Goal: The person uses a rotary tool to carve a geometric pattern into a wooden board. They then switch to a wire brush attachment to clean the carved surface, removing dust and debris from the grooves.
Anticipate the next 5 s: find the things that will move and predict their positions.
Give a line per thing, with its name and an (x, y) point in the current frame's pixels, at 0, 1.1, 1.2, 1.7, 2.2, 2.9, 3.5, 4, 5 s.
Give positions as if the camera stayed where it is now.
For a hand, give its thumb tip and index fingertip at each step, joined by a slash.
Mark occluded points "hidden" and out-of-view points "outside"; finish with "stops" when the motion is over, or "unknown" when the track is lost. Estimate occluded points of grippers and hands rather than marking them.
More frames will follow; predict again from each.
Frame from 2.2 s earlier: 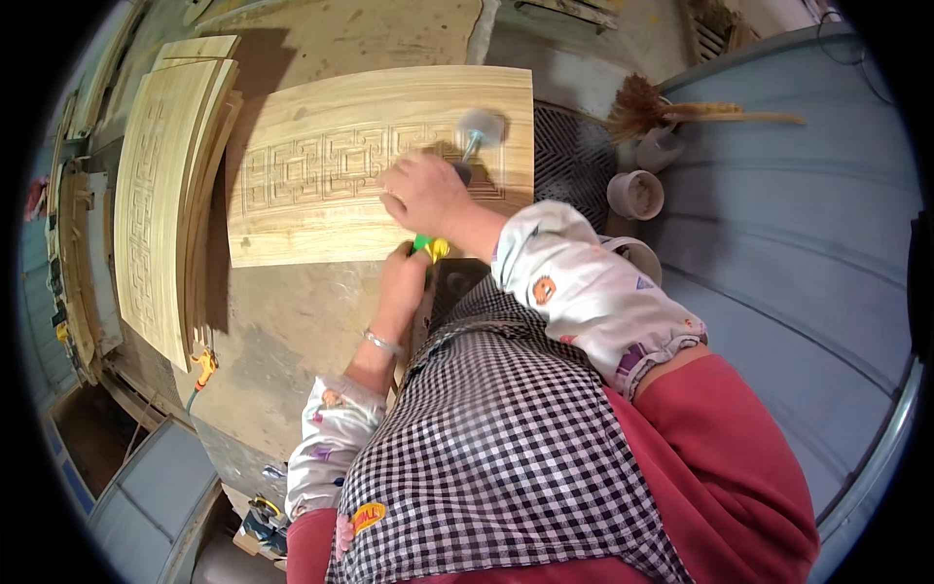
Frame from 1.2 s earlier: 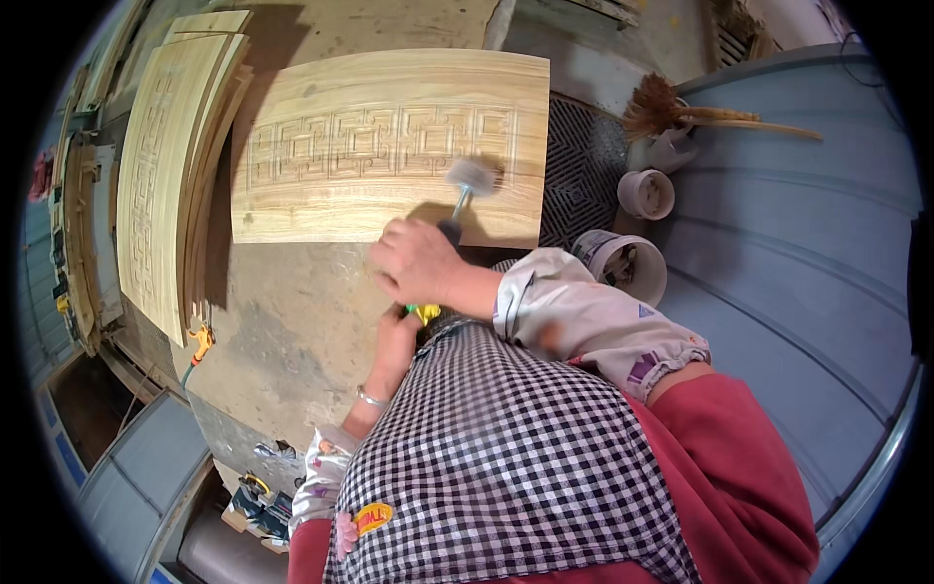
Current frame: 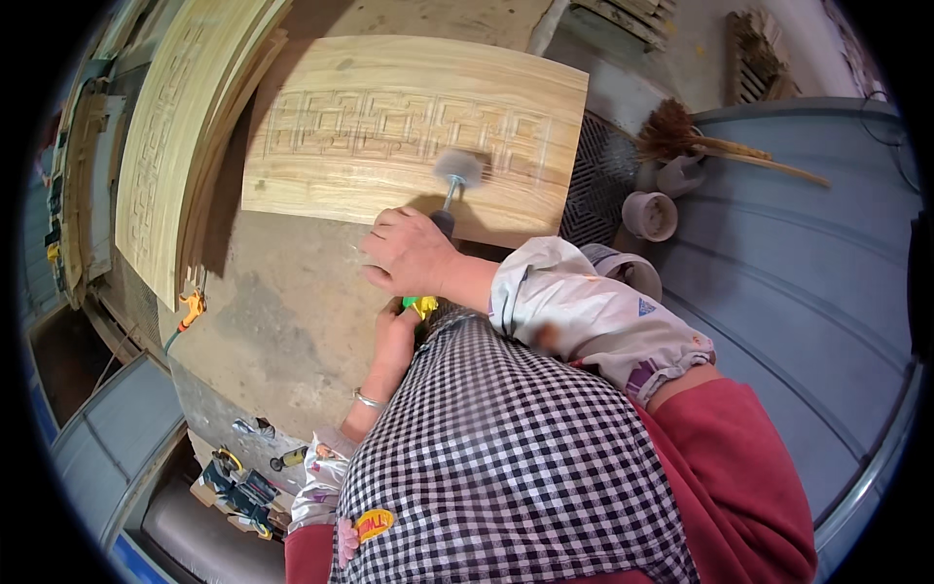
green rotary tool with brush head: (432, 245) (419, 239) (418, 236) (427, 159) (424, 238) (414, 163) (396, 233) (398, 175) (381, 158)
left hand: (416, 304)/(425, 295) (408, 302)/(416, 292) (406, 298)/(416, 289) (417, 219)/(425, 220) (413, 299)/(418, 287) (410, 223)/(419, 225) (393, 297)/(398, 286) (396, 232)/(406, 234) (383, 217)/(394, 222)
right hand: (367, 269)/(377, 254) (359, 266)/(364, 255) (358, 262)/(362, 251) (365, 180)/(367, 168) (362, 270)/(369, 256) (353, 191)/(357, 180) (341, 274)/(345, 262) (341, 207)/(341, 196) (322, 197)/(326, 186)

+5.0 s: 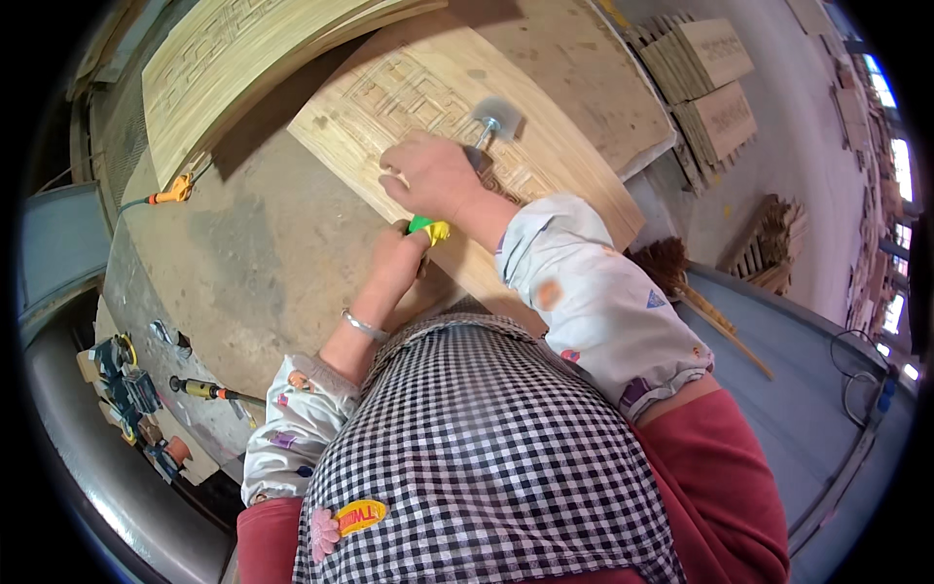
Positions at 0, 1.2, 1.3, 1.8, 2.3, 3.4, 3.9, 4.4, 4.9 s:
green rotary tool with brush head: (457, 181) (414, 203) (403, 235) (448, 166) (391, 214) (366, 196) (379, 113) (317, 197) (390, 103)
left hand: (427, 234)/(429, 240) (390, 262)/(396, 259) (377, 296)/(384, 292) (421, 216)/(425, 223) (364, 275)/(373, 272) (345, 257)/(356, 256) (351, 168)/(361, 170) (307, 256)/(317, 255) (364, 158)/(371, 164)
right hand: (384, 181)/(392, 171) (350, 215)/(359, 207) (337, 253)/(347, 245) (384, 162)/(388, 156) (326, 227)/(335, 220) (300, 216)/(310, 207) (312, 131)/(321, 120) (263, 229)/(269, 218) (321, 113)/(331, 106)

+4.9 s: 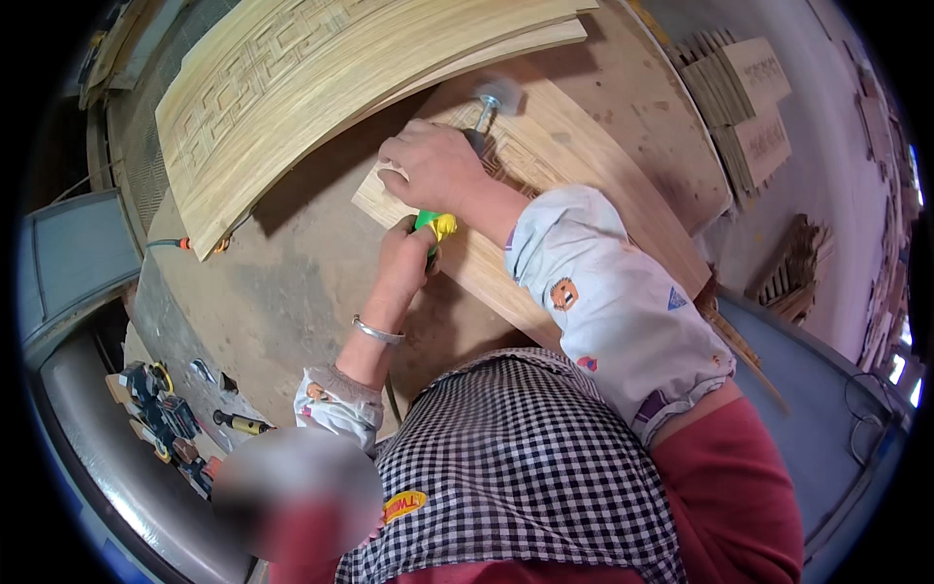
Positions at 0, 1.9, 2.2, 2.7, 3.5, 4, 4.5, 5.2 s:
green rotary tool with brush head: (460, 165) (532, 249) (475, 309) (374, 355) (339, 384) (339, 383) (331, 388) (315, 397)
carved wooden board: (534, 185) (534, 185) (534, 185) (545, 194) (516, 223) (475, 240) (446, 289) (413, 301)
left hand: (433, 227)/(437, 228) (494, 302)/(495, 297) (449, 365)/(449, 348) (384, 397)/(383, 388) (353, 415)/(355, 407) (348, 414)/(350, 404) (342, 415)/(349, 404) (330, 420)/(336, 408)
right hand: (383, 175)/(393, 165) (466, 249)/(477, 243) (418, 331)/(423, 321) (578, 305)/(602, 268) (614, 315)/(650, 304) (477, 391)/(480, 378) (522, 368)/(468, 320) (459, 379)/(451, 324)

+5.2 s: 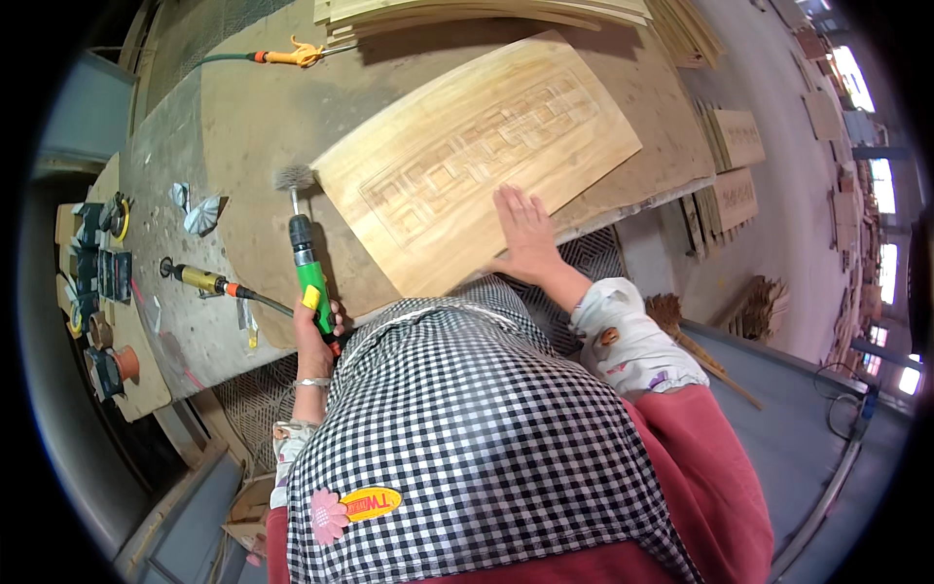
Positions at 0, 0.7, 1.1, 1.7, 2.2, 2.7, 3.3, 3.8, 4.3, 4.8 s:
green rotary tool with brush head: (306, 258) (310, 267) (302, 274) (299, 265) (481, 159) (507, 121) (486, 116) (502, 107) (512, 109) (538, 106)
carved wooden board: (477, 155) (446, 142) (490, 165) (592, 169) (649, 76) stops
left hand: (312, 293)/(323, 284) (317, 300)/(326, 288) (310, 307)/(319, 297) (316, 297)/(320, 287) (462, 216)/(453, 221) (488, 173)/(484, 175) (480, 165)/(480, 170) (486, 148)/(487, 153) (492, 142)/(490, 151) (510, 126)/(515, 139)
right hand: (482, 266)/(500, 192) (463, 91)/(480, 51) (530, 115)/(548, 90) (659, 194)/(680, 201) (502, 162)/(503, 126) (465, 124)/(472, 130) (439, 128)/(447, 134) (450, 110)/(462, 118) (460, 104)/(464, 115) (485, 93)/(491, 102)

